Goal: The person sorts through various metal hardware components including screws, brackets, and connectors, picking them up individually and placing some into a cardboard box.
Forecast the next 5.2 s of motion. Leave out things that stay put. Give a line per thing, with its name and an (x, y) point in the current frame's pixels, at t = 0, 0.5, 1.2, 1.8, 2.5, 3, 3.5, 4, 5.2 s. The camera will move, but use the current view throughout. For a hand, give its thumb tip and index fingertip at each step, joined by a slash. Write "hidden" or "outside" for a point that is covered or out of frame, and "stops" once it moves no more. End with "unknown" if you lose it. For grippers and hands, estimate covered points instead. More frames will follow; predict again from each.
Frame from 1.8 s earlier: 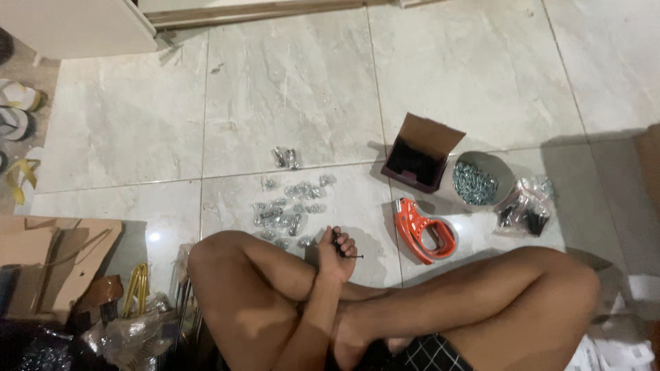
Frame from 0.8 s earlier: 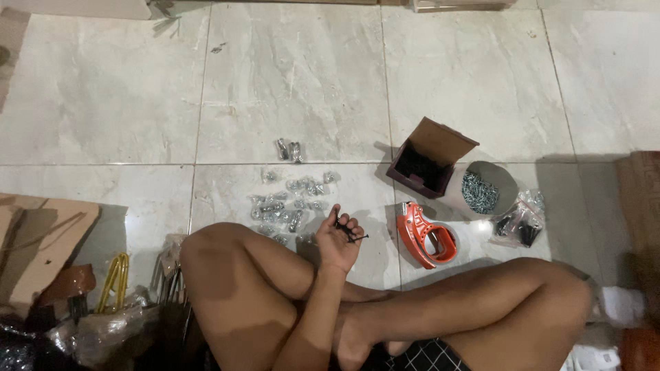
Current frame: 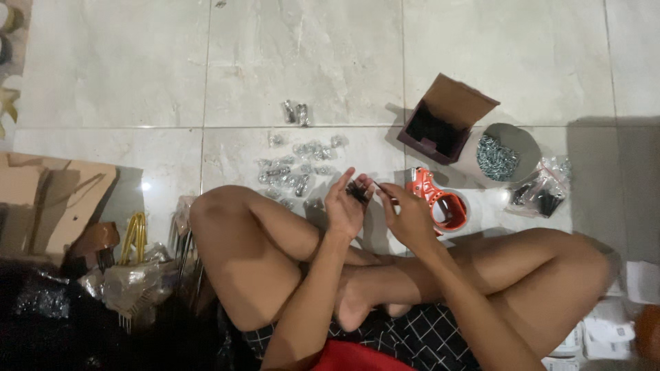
bunch of black screws: (358, 192) (364, 195) (370, 192) (374, 194) (377, 193) (370, 193) (363, 190) (378, 199) hidden
left hand: (343, 177)/(350, 169) (351, 177)/(357, 176) (370, 190)/(367, 169) (350, 172)/(370, 161) (342, 170)/(371, 163) (339, 170)/(367, 166) (343, 171)/(365, 168) (363, 175)/(382, 172) (382, 202)/(386, 192)
right hand: (378, 198)/(377, 186) (372, 211)/(372, 192) (375, 191)/(384, 187) (384, 183)/(378, 190) (380, 190)/(378, 192) (365, 221)/(375, 190) (373, 192)/(379, 190) (384, 189)/(389, 184) (417, 228)/(435, 183)

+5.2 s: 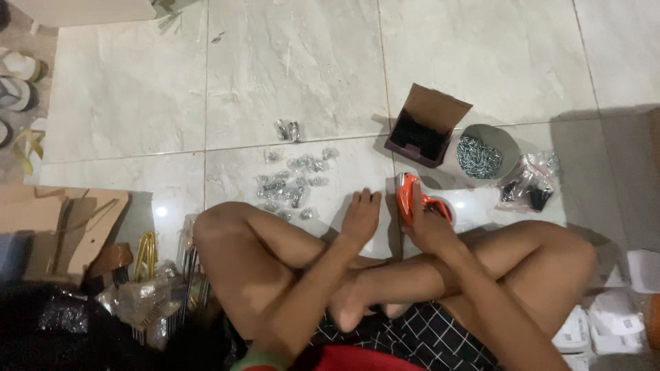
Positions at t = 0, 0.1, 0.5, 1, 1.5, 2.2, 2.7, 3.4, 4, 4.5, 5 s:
orange tape dispenser: (421, 203) (416, 199) (430, 201) (397, 221) (419, 203) (431, 210) stops
left hand: (374, 208)/(377, 198) (377, 199)/(385, 186) (372, 195)/(382, 177) (348, 177)/(355, 174) (399, 204)/(401, 208) (364, 137)/(357, 115) (370, 170)/(368, 143) (350, 261)/(353, 252) (348, 262)/(352, 260) stops
right hand: (406, 229)/(419, 185) (404, 221)/(421, 182) (432, 212)/(435, 175) (404, 252)/(403, 203) (394, 226)/(403, 214) (371, 198)/(370, 191) (384, 209)/(382, 195) (385, 208)/(367, 190) (354, 197)/(341, 189) (355, 182)/(355, 183) (355, 204)/(350, 197)

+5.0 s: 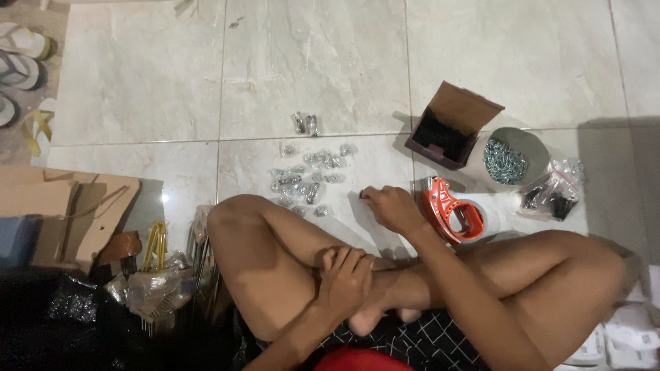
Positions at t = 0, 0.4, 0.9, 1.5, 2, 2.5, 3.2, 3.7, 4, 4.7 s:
orange tape dispenser: (452, 211) (452, 211) (452, 211) (452, 211) (452, 211) (452, 211) (452, 211) (452, 211) (452, 211) (416, 201)
bunch of black screws: (365, 195) (377, 207) (363, 238) (354, 235) (364, 214) (393, 205) (379, 215) (374, 211) (371, 209) (365, 204)
left hand: (368, 264)/(372, 262) (357, 280)/(355, 282) (342, 309)/(343, 297) (364, 271)/(360, 256) (326, 173)/(315, 176) (387, 190)/(368, 157) (330, 174)/(329, 177) (376, 214)/(399, 190) (401, 216)/(416, 213) (352, 181)/(372, 186)
right hand: (370, 202)/(366, 195) (381, 219)/(370, 210) (372, 244)/(347, 234) (364, 260)/(352, 252) (363, 224)/(367, 210) (394, 221)/(403, 183) (366, 221)/(369, 207) (387, 236)/(411, 184) (434, 195)/(459, 166) (436, 210)/(428, 178)

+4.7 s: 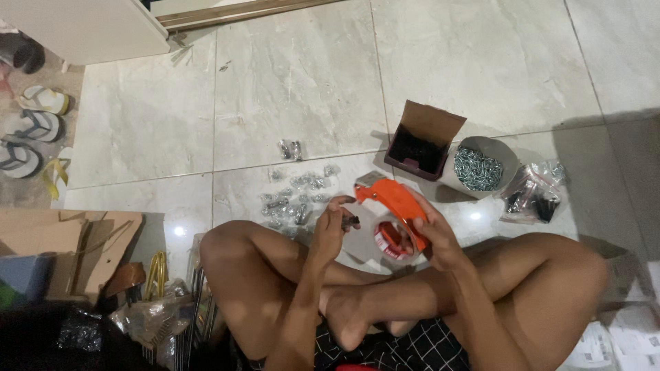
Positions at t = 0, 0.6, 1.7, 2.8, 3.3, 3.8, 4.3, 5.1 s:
orange tape dispenser: (393, 214) (401, 237) (394, 233) (374, 235) (390, 219) (420, 212) stops
bunch of black screws: (350, 222) (292, 212) (343, 228) (329, 228) (343, 217) (355, 228) (364, 237) hidden
left hand: (333, 200)/(355, 203) (282, 197)/(289, 194) (342, 216)/(344, 219) (313, 210)/(318, 208) (343, 214)/(347, 205) (384, 229)/(392, 224) (376, 231)/(366, 220) (334, 212)/(326, 196)
right hand: (411, 222)/(405, 192) (419, 259)/(397, 221) (404, 266)/(394, 217) (384, 251)/(376, 214) (381, 246)/(388, 225) (379, 229)/(386, 193) (384, 227)/(387, 191) (405, 173)/(404, 163)

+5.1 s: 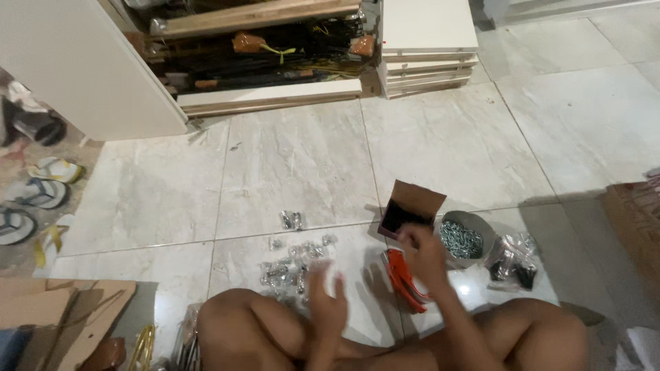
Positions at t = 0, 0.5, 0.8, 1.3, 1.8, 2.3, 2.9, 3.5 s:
bunch of black screws: hidden hidden hidden hidden hidden (419, 226) (354, 288) (362, 287)
left hand: (338, 278)/(331, 262) (380, 297)/(382, 293) (384, 297)/(384, 293) (377, 301)/(378, 295) (376, 288)/(376, 284) (366, 280)/(365, 280) (342, 273)/(347, 270) (353, 277)/(360, 275)
right hand: (401, 241)/(399, 233) (408, 227)/(410, 227) (411, 223)/(409, 226) (409, 234)/(408, 232) (415, 231)/(411, 229) (407, 228)/(406, 225) (354, 294)/(356, 284) (362, 298)/(365, 286)

